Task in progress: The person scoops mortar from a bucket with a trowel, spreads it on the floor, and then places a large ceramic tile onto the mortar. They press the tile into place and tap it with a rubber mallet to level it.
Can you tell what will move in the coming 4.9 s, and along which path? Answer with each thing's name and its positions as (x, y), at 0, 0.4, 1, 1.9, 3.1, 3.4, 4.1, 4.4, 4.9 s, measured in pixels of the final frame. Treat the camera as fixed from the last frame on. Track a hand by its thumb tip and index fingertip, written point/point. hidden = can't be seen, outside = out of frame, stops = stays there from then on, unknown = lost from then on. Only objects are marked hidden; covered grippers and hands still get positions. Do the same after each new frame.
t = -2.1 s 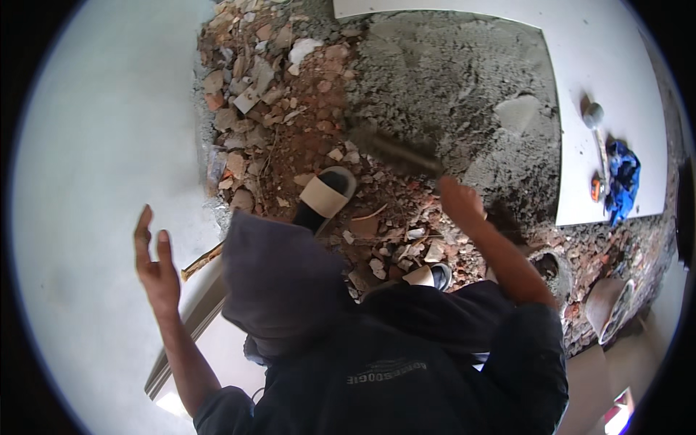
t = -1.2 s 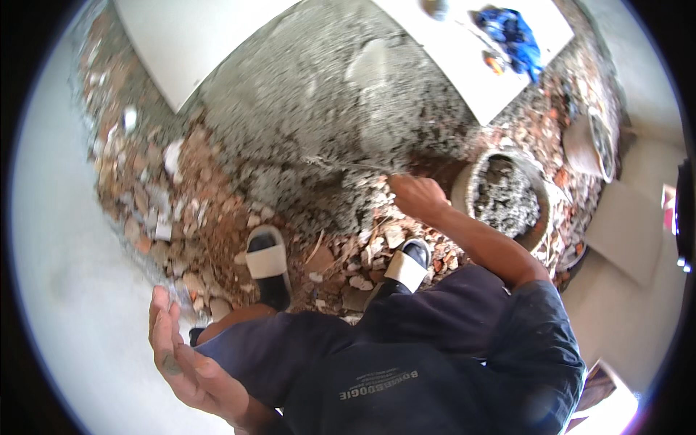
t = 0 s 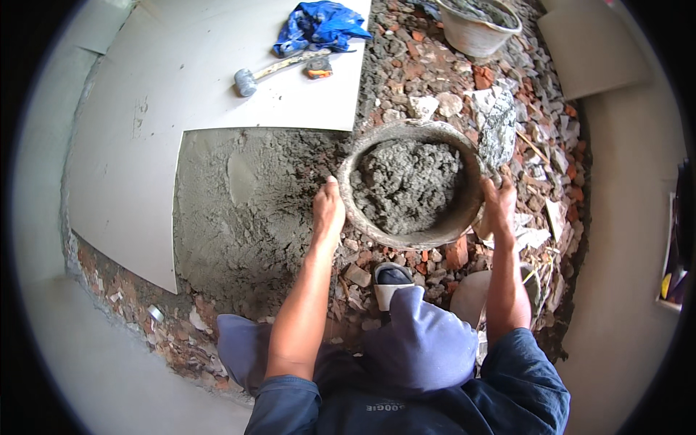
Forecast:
steel trowel with wooden handle: (496, 133) (460, 79) (552, 180) (620, 275) (575, 123) (581, 52) (600, 162) (608, 214) (536, 151)
small bucket of cement slurry: (478, 297) (478, 297) (478, 297) (523, 291) (528, 148) (535, 147) stops
left hand: (327, 178)/(342, 199) (349, 233)/(367, 238) (339, 224)/(353, 224) (257, 214)/(260, 217) (240, 220)/(248, 215) (181, 372)/(186, 367) outside outside (294, 433)/(300, 426)
right hand: (485, 177)/(488, 176) (477, 134)/(493, 135) (531, 262)/(543, 259) (594, 287)/(588, 287) (554, 155)/(550, 155) (566, 109)/(563, 108) (603, 220)/(598, 227) (612, 273)/(610, 276) (521, 202)/(536, 199)

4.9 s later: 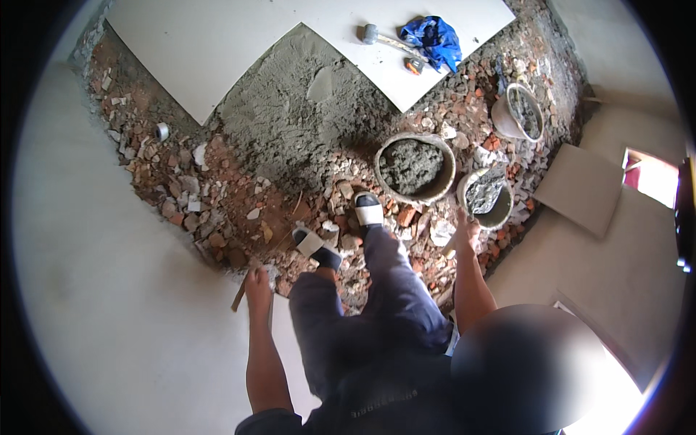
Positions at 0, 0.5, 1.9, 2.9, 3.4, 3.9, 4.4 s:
steel trowel with wooden handle: (483, 196) (472, 173) (423, 178) (422, 177) (251, 145) (250, 165) (328, 105)
large bucket of gray mortar: (414, 169) (414, 169) (430, 173) stops
left hand: (264, 265)/(263, 265) (373, 154)/(372, 161) (398, 168)/(400, 168) (379, 158)/(379, 163) (345, 170)/(347, 170) (319, 179)/(326, 180) (301, 168)/(305, 168)
right hand: (460, 209)/(468, 217) (454, 185)/(457, 186) (418, 208)/(426, 206) (421, 209)/(424, 205) (286, 170)/(286, 169) (277, 170)/(279, 166) (372, 129)/(375, 116)

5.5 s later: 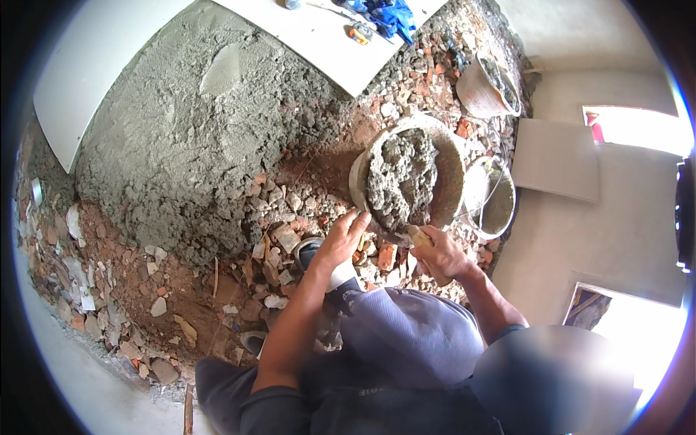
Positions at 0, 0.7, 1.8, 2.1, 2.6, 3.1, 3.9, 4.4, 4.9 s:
steel trowel with wooden handle: (402, 190) (379, 177) (425, 157) (415, 184) (406, 204) (402, 197) (409, 186) (337, 160) (172, 188)
large bucket of gray mortar: (410, 177) (390, 206) (404, 179) (408, 177) (409, 174) (409, 178) (411, 165) stops
left hand: (368, 219)/(364, 211) (346, 228)/(342, 213) (370, 213)/(366, 204) (371, 213)/(368, 206) (371, 219)/(364, 198) (371, 221)/(365, 206) (371, 216)/(358, 185) (257, 211)/(259, 209) (128, 303)/(126, 311)
right hand: (415, 250)/(413, 239) (418, 262)/(412, 234) (467, 168)/(469, 167) (468, 215)/(463, 207) (443, 228)/(445, 221) (426, 247)/(428, 236) (429, 246)/(427, 236) (395, 246)/(385, 228) (227, 209)/(234, 200)

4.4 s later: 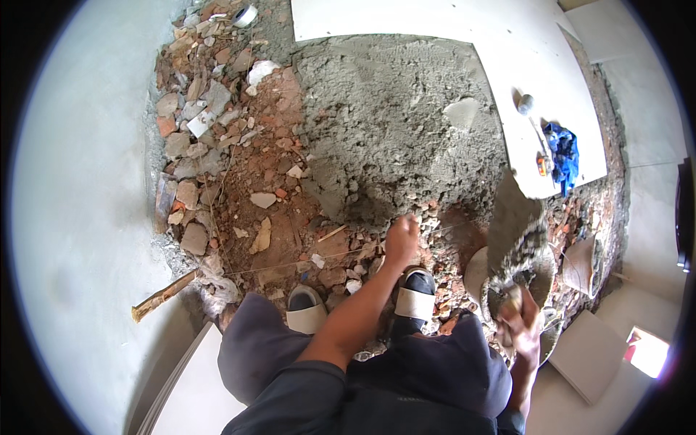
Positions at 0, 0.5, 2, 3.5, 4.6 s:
steel trowel with wooden handle: (513, 234) (393, 147) (331, 63) (361, 48) (335, 102)
left hand: (413, 219)/(410, 220) (238, 168)/(224, 170) unknown
right hand: (506, 307)/(502, 295) (423, 200)/(427, 199) (348, 78)/(366, 87) (383, 50)/(402, 62) (371, 92)/(375, 92)

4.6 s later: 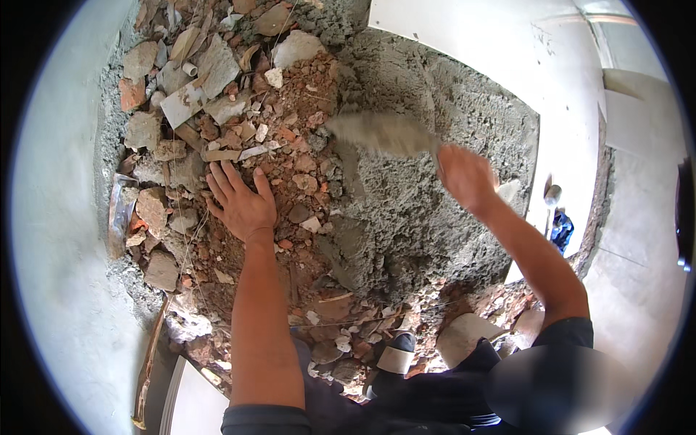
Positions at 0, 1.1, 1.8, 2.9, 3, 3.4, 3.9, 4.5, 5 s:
steel trowel with wooden handle: (388, 135) (388, 192) (387, 252) (392, 289) (405, 281) (433, 289) (360, 167) (433, 73) (400, 68)
right hand: (441, 148)/(444, 148) (438, 218)/(442, 221) (416, 282)/(423, 284) (414, 320)/(421, 319) (409, 327)/(418, 325) (417, 330)/(422, 322) (362, 240)/(368, 229) (458, 132)/(462, 126) (444, 107)/(451, 113)

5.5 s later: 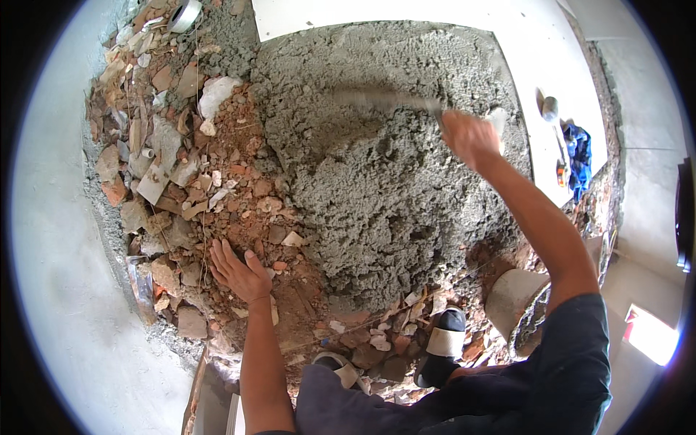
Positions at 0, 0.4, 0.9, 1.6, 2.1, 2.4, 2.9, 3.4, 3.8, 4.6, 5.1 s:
steel trowel with wooden handle: (391, 100) (362, 205) (417, 74) (455, 64) (340, 83) (448, 57) (494, 68) (483, 110) (536, 199) (598, 301) (570, 276)
large bucket of gray mortar: (519, 310) (519, 310) (519, 310) (519, 310) (519, 310) (519, 310) (519, 310) (519, 310) (519, 310) (519, 310) (569, 318)
right hand: (449, 124)/(456, 132) (414, 231)/(422, 226) (457, 120)/(473, 132) (475, 84)/(477, 100) (383, 105)/(396, 114) (479, 95)/(484, 90) (507, 89)/(511, 97) (505, 141)/(504, 150) (543, 230)/(547, 237) (572, 329)/(578, 329) (563, 307)/(558, 299)

